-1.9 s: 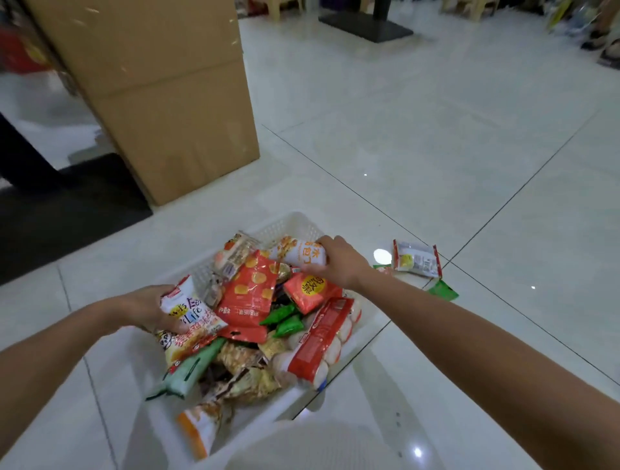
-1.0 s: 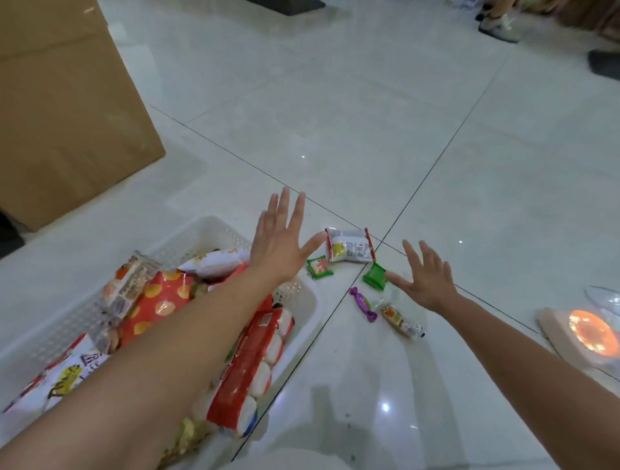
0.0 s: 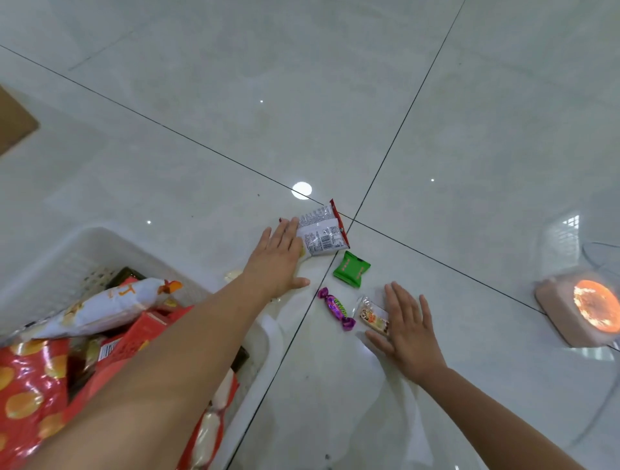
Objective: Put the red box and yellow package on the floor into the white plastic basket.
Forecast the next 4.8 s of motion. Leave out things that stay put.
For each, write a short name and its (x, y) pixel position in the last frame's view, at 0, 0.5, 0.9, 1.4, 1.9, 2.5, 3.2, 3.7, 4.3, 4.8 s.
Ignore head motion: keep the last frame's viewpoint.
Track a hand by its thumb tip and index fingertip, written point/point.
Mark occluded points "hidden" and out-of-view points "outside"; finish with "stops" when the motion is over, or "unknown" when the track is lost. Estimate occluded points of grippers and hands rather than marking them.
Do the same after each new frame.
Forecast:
silver-white snack packet with red edges: (318, 232) (322, 238) (301, 211) outside outside outside stops
clear pack of biscuit sticks: (374, 318) (383, 321) (392, 305) (156, 281) outside outside stops
small green candy packet: (352, 268) (352, 268) (352, 268) (352, 268) (352, 268) (352, 268) (352, 268) (301, 261) (323, 271) (347, 285)
small green packet with pink picture: (273, 270) (273, 270) (273, 270) (273, 270) (273, 270) (273, 270) (273, 270) (273, 267) (299, 278) (318, 292)
left hand: (309, 277)/(298, 230) (308, 261)/(315, 224) (281, 238)/(294, 200) outside outside (212, 265)/(188, 192) (241, 247)/(223, 209) (200, 263)/(176, 226) (202, 265)/(180, 226) (246, 302)/(224, 237)
right hand: (368, 321)/(390, 293) (392, 328)/(405, 330) (402, 319)/(425, 322) (187, 277)/(211, 240) (48, 426)/(81, 342) (342, 267)/(375, 197) (316, 322)/(344, 255) (264, 312)/(284, 249) (298, 313)/(294, 273) (309, 336)/(306, 292)

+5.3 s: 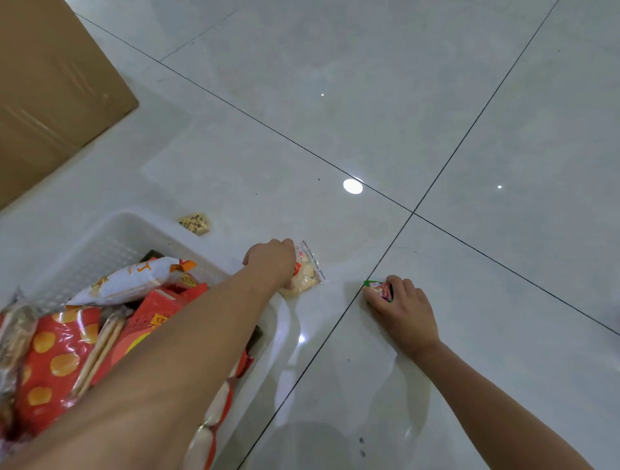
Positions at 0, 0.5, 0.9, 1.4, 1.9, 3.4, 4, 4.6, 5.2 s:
white plastic basket: (116, 354) (116, 354) (116, 354) (116, 354) (116, 354) (96, 413) (42, 401) outside outside
small green candy packet: (407, 289) (417, 301) (425, 311) (169, 243) (160, 285) stops
small green packet with pink picture: (380, 290) hidden hidden hidden hidden (154, 276) stops
round rice cracker in clear wrapper: (301, 269) (318, 254) (153, 223) (31, 316) (33, 297) outside stops
left hand: (288, 283)/(279, 248) (319, 252)/(300, 248) (163, 220)/(153, 208) (37, 317)/(38, 326) outside/(12, 310) (52, 337)/(72, 279) (37, 297)/(37, 259) outside outside
right hand: (383, 308)/(372, 290) (394, 298)/(393, 288) (413, 310)/(415, 305) (139, 264)/(152, 247) (137, 308)/(133, 268) (253, 310)/(281, 314) (214, 329)/(228, 331) (140, 273)/(160, 283) (188, 258)/(177, 223)

